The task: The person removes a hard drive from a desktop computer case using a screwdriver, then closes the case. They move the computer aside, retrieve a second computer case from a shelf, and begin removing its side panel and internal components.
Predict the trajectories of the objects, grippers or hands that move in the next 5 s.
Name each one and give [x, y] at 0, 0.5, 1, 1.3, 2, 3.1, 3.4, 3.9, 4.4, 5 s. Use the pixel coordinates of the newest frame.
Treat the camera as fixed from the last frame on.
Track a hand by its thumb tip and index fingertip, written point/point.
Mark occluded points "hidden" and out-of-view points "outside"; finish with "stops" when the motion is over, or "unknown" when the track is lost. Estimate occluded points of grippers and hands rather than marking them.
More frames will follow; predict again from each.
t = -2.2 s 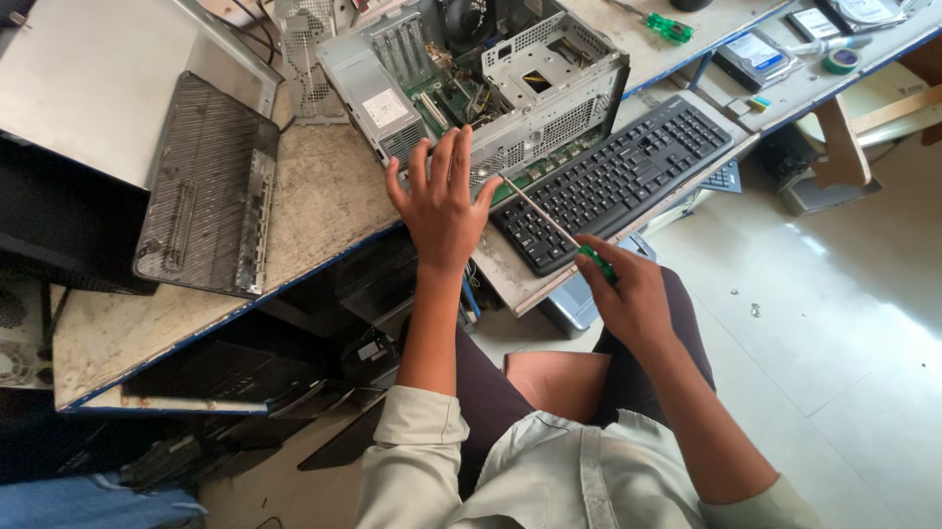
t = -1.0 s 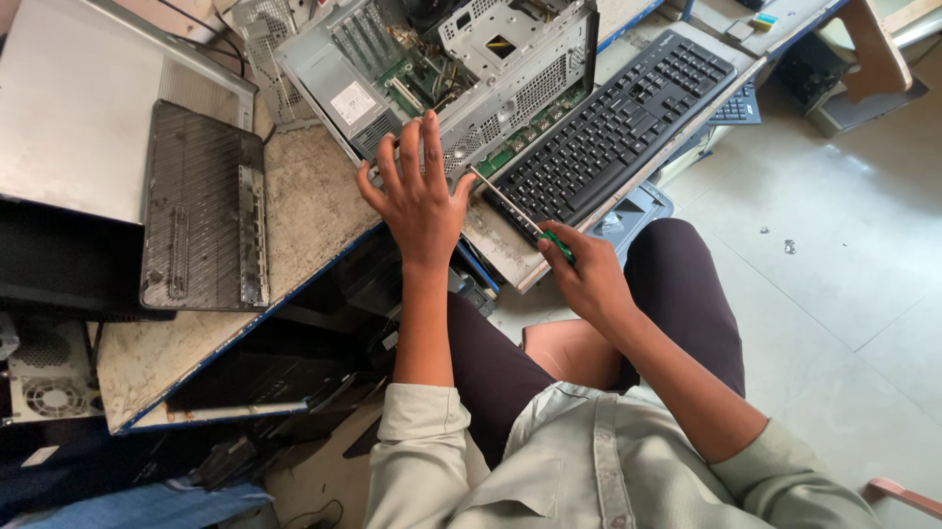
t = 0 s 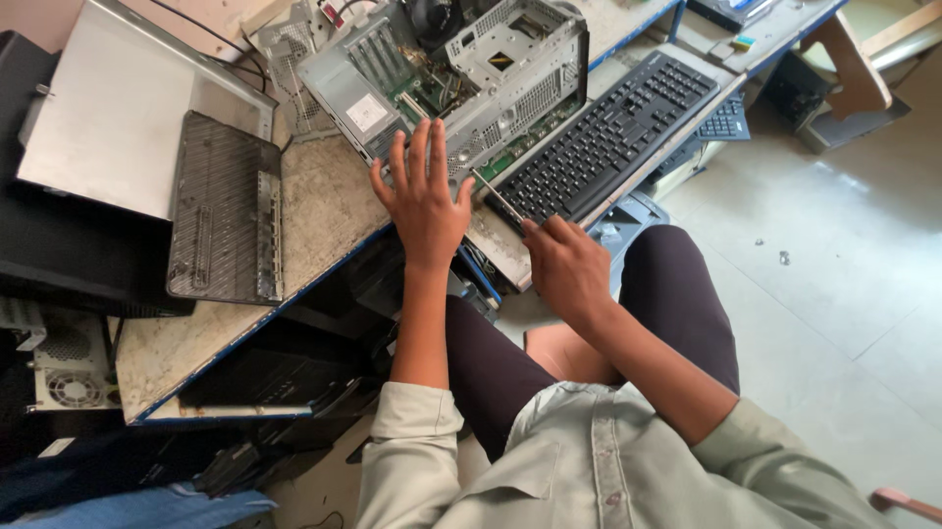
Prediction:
left hand: [469, 180]/[436, 123] [496, 204]/[506, 210] [497, 203]/[505, 197] [497, 203]/[504, 195] [496, 200]/[503, 197] [496, 203]/[505, 198] [496, 202]/[505, 198] [493, 209]/[507, 193] stops
right hand: [527, 239]/[524, 224] [540, 245]/[525, 222] [524, 240]/[536, 228] [521, 247]/[531, 231] [518, 250]/[530, 224] [511, 257]/[536, 220] [514, 255]/[531, 223] [517, 252]/[527, 231] [524, 245]/[529, 229] [529, 250]/[536, 232]

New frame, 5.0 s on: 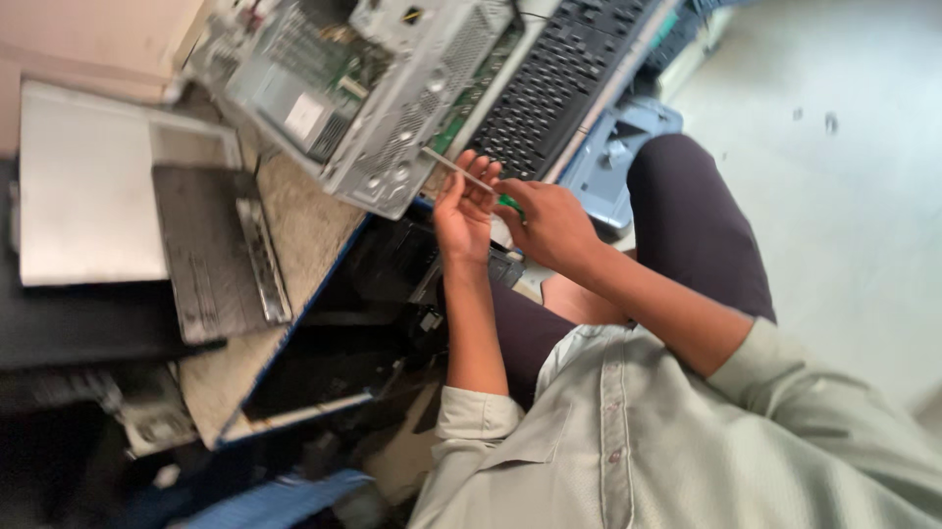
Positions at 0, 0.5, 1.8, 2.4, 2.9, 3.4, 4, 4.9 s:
long green-handled screwdriver: [486, 188] [484, 187] [450, 161] [452, 159] [448, 154] [438, 148] [456, 121] [467, 104]
left hand: [453, 174]/[467, 153] [453, 177]/[469, 158] [425, 152]/[445, 138] [428, 149]/[448, 137] [423, 144]/[443, 136] [414, 132]/[427, 125] [438, 105]/[451, 97] [438, 97]/[446, 83]
right hand: [494, 213]/[497, 192] [502, 211]/[503, 189] [457, 191]/[453, 166] [458, 191]/[457, 165] [452, 183]/[451, 158] [453, 186]/[468, 148] [469, 152]/[478, 134] [472, 137]/[483, 106]

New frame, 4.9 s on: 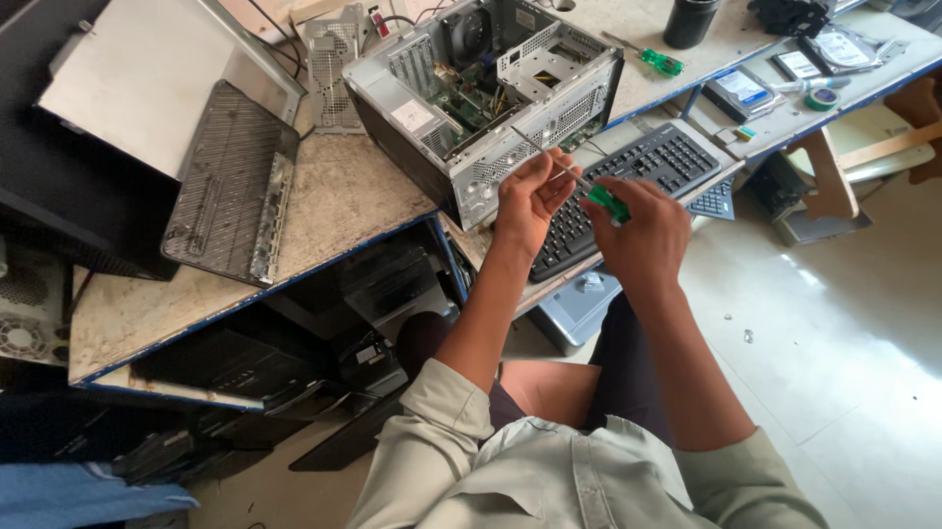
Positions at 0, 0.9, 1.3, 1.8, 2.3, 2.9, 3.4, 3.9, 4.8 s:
long green-handled screwdriver: [577, 178] [577, 198] [588, 230] [553, 254] [548, 248] [547, 236] stops
left hand: [546, 163]/[557, 156] [514, 151]/[538, 140] [505, 180]/[523, 177] [499, 220]/[513, 215] [506, 212]/[516, 209] [503, 211]/[514, 207] [508, 213]/[520, 209] stops
right hand: [583, 203]/[601, 184] [588, 214]/[598, 206] [605, 249]/[615, 239] [564, 263]/[566, 257] [561, 261]/[564, 257] [564, 254]/[563, 240] [559, 255]/[579, 230] [554, 259]/[577, 233] [555, 261]/[574, 237]

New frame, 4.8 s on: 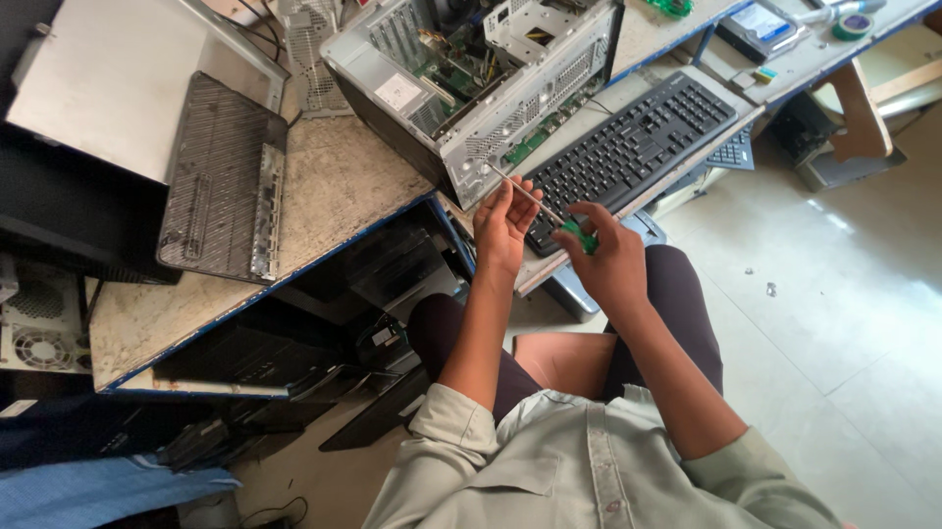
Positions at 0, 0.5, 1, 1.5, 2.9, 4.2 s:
left hand: [504, 186]/[517, 181] [503, 185]/[516, 180] [504, 186]/[517, 181] [506, 186]/[517, 181] [491, 188]/[502, 187] [474, 72]/[467, 92]
right hand: [553, 236]/[571, 208] [559, 229]/[562, 223] [561, 231]/[593, 189] [557, 234]/[570, 220] [561, 228]/[576, 208] [519, 210]/[548, 223]

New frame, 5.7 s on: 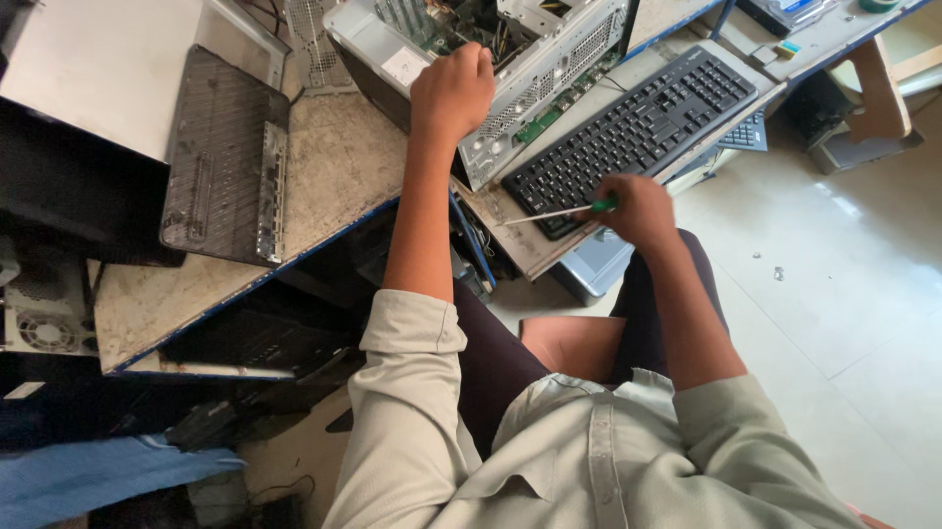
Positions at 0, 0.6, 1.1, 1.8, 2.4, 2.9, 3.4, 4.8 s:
long green-handled screwdriver: [571, 210] [577, 176] [582, 165] stops
left hand: [483, 53]/[477, 73] [485, 50]/[477, 68] [501, 37]/[493, 57] [508, 37]/[500, 44] [515, 46]/[503, 58] [519, 39]/[492, 76] [519, 47]/[489, 74] [519, 50]/[487, 82]
right hand: [581, 219]/[605, 206] [593, 186]/[610, 169] [520, 83]/[537, 57] [497, 59]/[509, 46] [570, 170]/[573, 169] [555, 199]/[557, 194] [555, 202]/[556, 197] [527, 242]/[528, 216]

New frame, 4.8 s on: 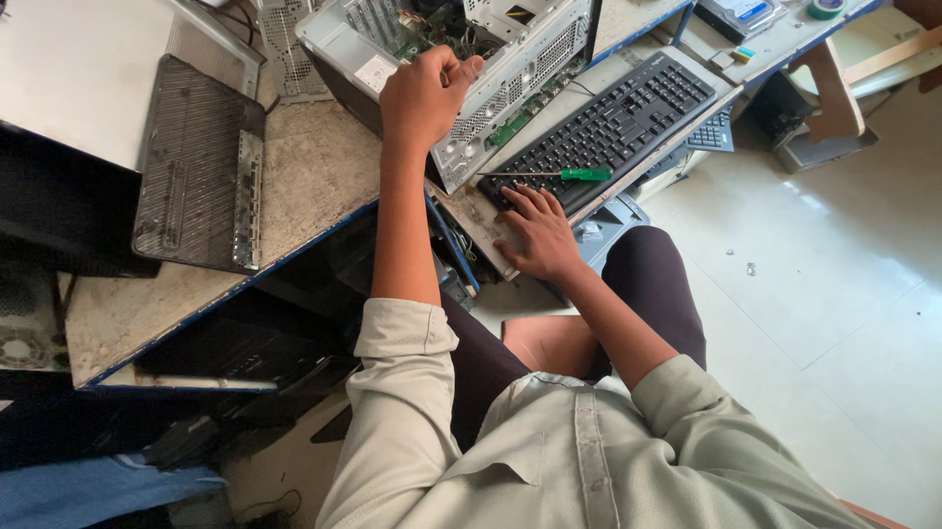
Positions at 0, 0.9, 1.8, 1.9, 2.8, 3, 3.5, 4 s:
open desktop computer case: [453, 59] [454, 43] [461, 12] [457, 13] [451, 34] [456, 37] [449, 47] [449, 47]
left hand: [479, 60]/[451, 90] [443, 27]/[438, 47] [304, 22]/[334, 33] [305, 22]/[333, 32] [441, 50]/[446, 83] [452, 89]/[442, 110] [449, 89]/[448, 97] [449, 92]/[445, 96]
right hand: [498, 246]/[499, 220] [461, 150]/[477, 37] [415, 73]/[454, 62] [415, 75]/[455, 63] [433, 70]/[454, 77] [440, 55]/[459, 69] [471, 46]/[493, 44] [474, 40]/[474, 36]

